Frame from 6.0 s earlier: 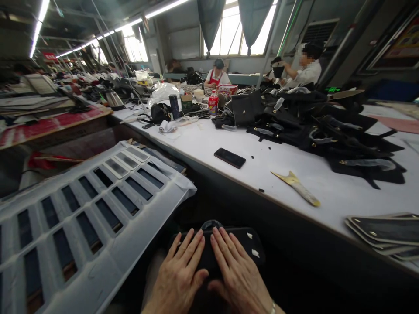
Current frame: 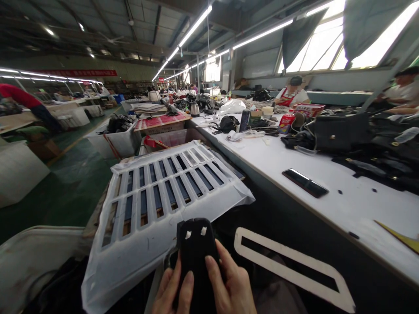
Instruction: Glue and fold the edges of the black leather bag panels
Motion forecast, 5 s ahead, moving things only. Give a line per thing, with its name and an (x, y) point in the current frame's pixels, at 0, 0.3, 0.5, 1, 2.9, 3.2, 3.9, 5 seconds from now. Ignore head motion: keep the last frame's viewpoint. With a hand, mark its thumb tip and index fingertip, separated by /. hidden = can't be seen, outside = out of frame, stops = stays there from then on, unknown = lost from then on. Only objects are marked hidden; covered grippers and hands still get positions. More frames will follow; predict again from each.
black leather bag with metal feet: (197, 264) (199, 269) (196, 275) (198, 278) (206, 284) (208, 281) (200, 275) (181, 284)
right hand: (209, 258)/(206, 240) (212, 264)/(203, 251) (214, 269)/(207, 246) (215, 270)/(214, 244) unknown

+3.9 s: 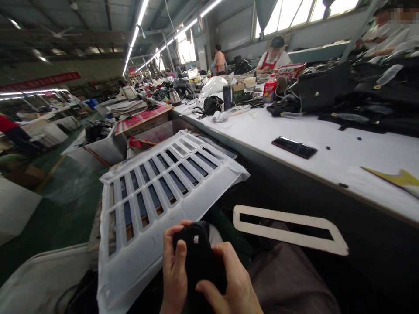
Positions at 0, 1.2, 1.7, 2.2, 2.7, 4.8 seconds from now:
black leather bag with metal feet: (200, 264) (184, 277) (175, 282) (199, 267) (187, 261) (168, 300)
left hand: (180, 238)/(182, 232) (155, 243)/(160, 235) (138, 306)/(140, 278) (191, 280)/(184, 254) (172, 261)/(181, 250) outside

